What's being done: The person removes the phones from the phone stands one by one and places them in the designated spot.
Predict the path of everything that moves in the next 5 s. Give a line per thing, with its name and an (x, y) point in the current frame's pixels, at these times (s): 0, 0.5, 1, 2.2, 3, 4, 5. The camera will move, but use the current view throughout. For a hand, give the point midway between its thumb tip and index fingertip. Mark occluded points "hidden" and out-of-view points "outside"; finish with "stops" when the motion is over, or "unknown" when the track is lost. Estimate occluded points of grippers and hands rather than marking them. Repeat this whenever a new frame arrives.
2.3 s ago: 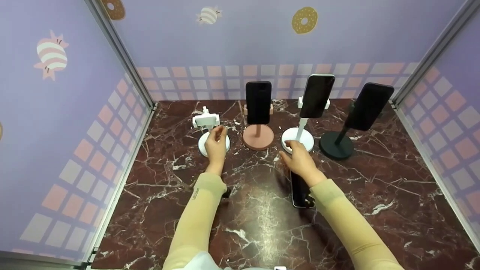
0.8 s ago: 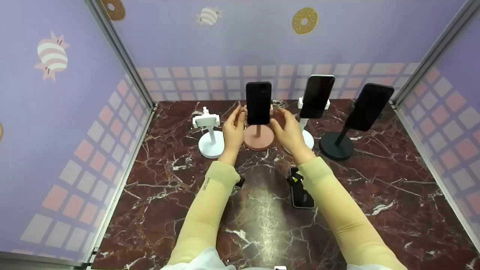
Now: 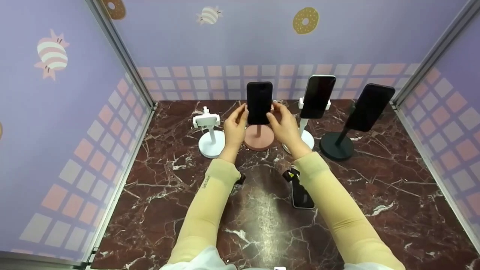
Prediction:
pink phone stand: (259, 130) (259, 130) (259, 130) (263, 147) (267, 162) stops
black smartphone: (259, 103) (259, 103) (260, 104) (266, 118) (271, 135) (272, 142) (271, 142)
left hand: (244, 105) (244, 105) (244, 106) (249, 120) (253, 137) (254, 143) (254, 143)
right hand: (269, 105) (269, 105) (268, 105) (275, 120) (281, 137) (280, 142) (281, 142)

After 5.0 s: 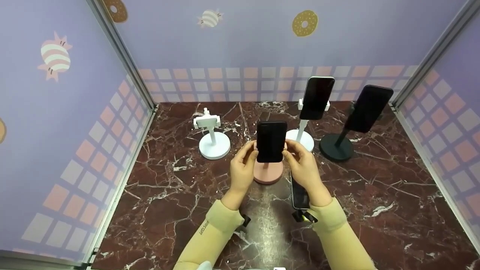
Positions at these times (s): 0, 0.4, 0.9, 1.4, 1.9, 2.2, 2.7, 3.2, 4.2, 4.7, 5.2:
right hand: (280, 143) (280, 142) (283, 131) (279, 124) (276, 119) (271, 117) (258, 117) (249, 121) (251, 126) (252, 125) (255, 124)

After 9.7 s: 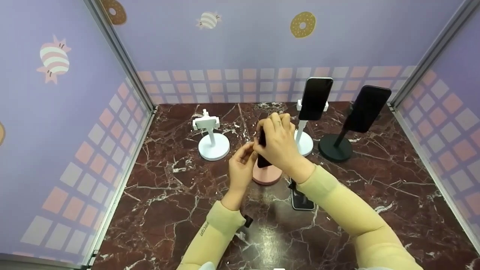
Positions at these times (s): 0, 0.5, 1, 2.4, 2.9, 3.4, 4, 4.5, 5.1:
black smartphone: (270, 146) (269, 146) (268, 147) (274, 151) (278, 152) (283, 153) (289, 155) (296, 158) (304, 161)
right hand: (257, 130) (257, 130) (256, 132) (261, 135) (264, 136) (270, 136) (277, 138) (285, 139) (294, 142)

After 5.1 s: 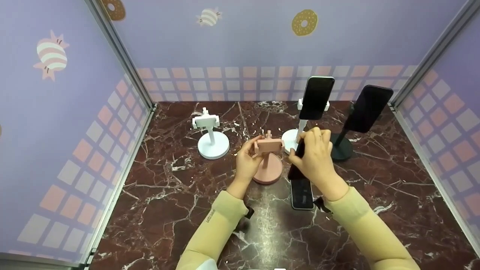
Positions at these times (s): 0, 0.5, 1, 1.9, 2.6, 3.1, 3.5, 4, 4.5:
pink phone stand: (266, 161) (267, 161) (267, 161) (267, 161) (266, 159) (262, 150) (255, 140) (247, 133) (245, 131)
black smartphone: (305, 160) (309, 164) (315, 167) (322, 173) (326, 179) (326, 184) (325, 186) stops
left hand: (262, 141) (263, 139) (263, 141) (263, 141) (262, 140) (256, 132) (249, 123) (242, 116) (240, 116)
right hand: (294, 141) (300, 145) (304, 147) (309, 155) (311, 161) (311, 166) (312, 169) (311, 170) (310, 172)

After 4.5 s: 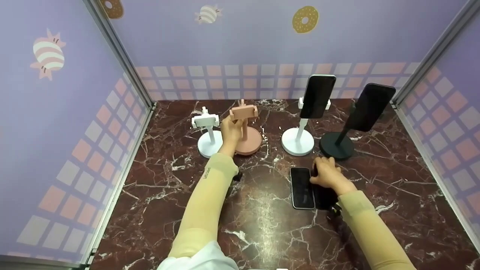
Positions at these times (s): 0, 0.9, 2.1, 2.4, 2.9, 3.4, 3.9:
right hand: (311, 171) (308, 169) (309, 169) (309, 169) (308, 169) (309, 163) (313, 151)

